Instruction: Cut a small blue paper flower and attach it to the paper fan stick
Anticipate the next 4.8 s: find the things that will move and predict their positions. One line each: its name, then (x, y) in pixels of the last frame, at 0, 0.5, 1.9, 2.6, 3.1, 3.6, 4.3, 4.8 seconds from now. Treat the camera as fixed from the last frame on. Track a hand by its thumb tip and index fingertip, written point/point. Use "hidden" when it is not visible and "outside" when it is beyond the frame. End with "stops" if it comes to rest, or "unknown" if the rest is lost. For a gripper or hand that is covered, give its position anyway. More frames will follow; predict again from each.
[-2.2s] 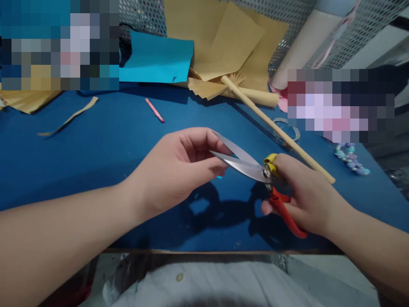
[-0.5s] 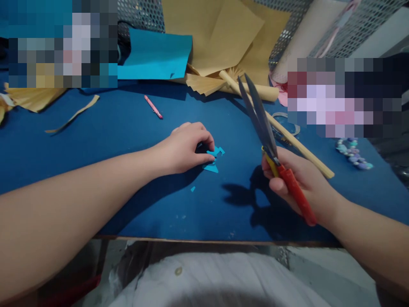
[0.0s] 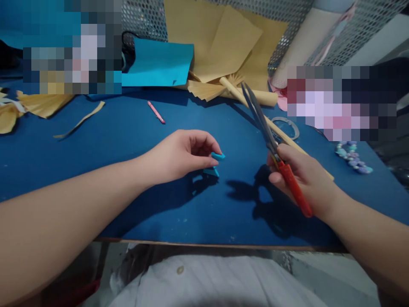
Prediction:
scissors with red and yellow handles: (276, 157) (289, 152) (281, 150) (265, 159) (259, 163) (262, 163) (253, 167) (255, 166)
small blue paper flower piece: (217, 157) (228, 169) (218, 143) (206, 131) (198, 127) (205, 127) (219, 144) (218, 146)
left hand: (223, 163)/(218, 155) (222, 166)/(225, 173) (223, 144)/(213, 150) (206, 130)/(201, 133) (204, 134)/(193, 127) (211, 132)/(203, 130) (224, 149)/(213, 141) (225, 148)/(216, 144)
right hand: (262, 175)/(280, 172) (271, 183)/(266, 186) (274, 168)/(278, 174) (251, 182)/(274, 175) (245, 186)/(271, 177) (248, 185)/(266, 169) (241, 190)/(257, 172) (242, 191)/(256, 170)

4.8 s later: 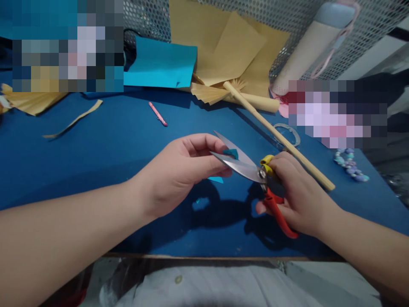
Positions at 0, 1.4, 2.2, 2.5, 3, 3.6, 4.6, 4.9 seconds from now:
left hand: (240, 158)/(229, 153) (236, 172)/(231, 158) (242, 169)/(230, 159) (242, 167)/(232, 158) (242, 164)/(233, 159) stops

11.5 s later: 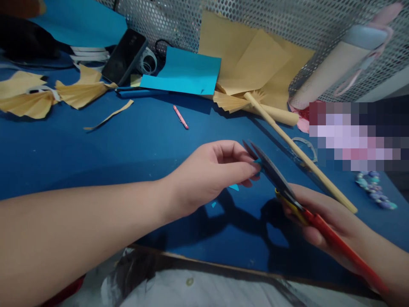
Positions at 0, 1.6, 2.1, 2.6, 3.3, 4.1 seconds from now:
small blue paper flower piece: (257, 162) (255, 157) (255, 157) (254, 156) (253, 156) (251, 151)
left hand: (270, 166)/(251, 168) (267, 169)/(249, 165) (266, 168)/(250, 164) (267, 165)/(251, 163) (266, 156)/(247, 162) (260, 159)/(250, 161)

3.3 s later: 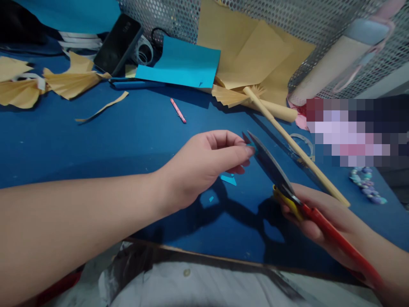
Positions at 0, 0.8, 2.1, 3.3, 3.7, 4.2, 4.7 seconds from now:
small blue paper flower piece: (252, 148) (250, 143) (255, 148) (249, 144) (248, 144) (247, 142) (249, 138)
left hand: (265, 148)/(246, 155) (259, 152)/(249, 154) (261, 151)/(247, 156) (252, 144)/(245, 151) (252, 147)/(244, 153) (252, 141)/(243, 149) (257, 140)/(243, 148)
right hand: (298, 227)/(286, 216) (300, 225)/(289, 217) (308, 228)/(290, 219) (304, 229)/(293, 219) (301, 228)/(292, 221) (306, 230)/(293, 219) (307, 229)/(295, 220)

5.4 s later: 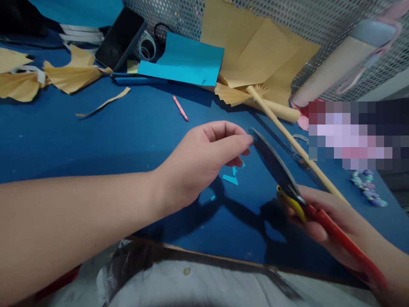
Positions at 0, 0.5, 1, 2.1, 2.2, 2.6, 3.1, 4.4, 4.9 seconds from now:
scissors with red and yellow handles: (300, 200) (299, 200) (299, 200) (299, 199) (300, 199) (303, 199) (279, 154) (268, 154) (268, 154)
small blue paper flower piece: (253, 136) (252, 137) (252, 137) (253, 140) (253, 140) (254, 141) (252, 146) (291, 139) (279, 147)
pile of blue paper scraps: (232, 176) (232, 176) (232, 176) (232, 176) (232, 176) (232, 176) (232, 176) (232, 176) (278, 213)
left hand: (257, 137)/(248, 146) (257, 138)/(247, 147) (255, 138)/(246, 146) (253, 135)/(245, 143) (254, 135)/(245, 143) (256, 136)/(245, 144) (258, 141)/(245, 151) (228, 178)/(229, 131) (279, 193)/(272, 175)
right hand: (314, 233)/(299, 221) (310, 231)/(299, 221) (306, 231)/(301, 223) (312, 233)/(300, 224) (311, 232)/(301, 224) (312, 231)/(301, 221) (272, 169)/(282, 170) (287, 140)/(296, 145) (277, 146)/(285, 151)

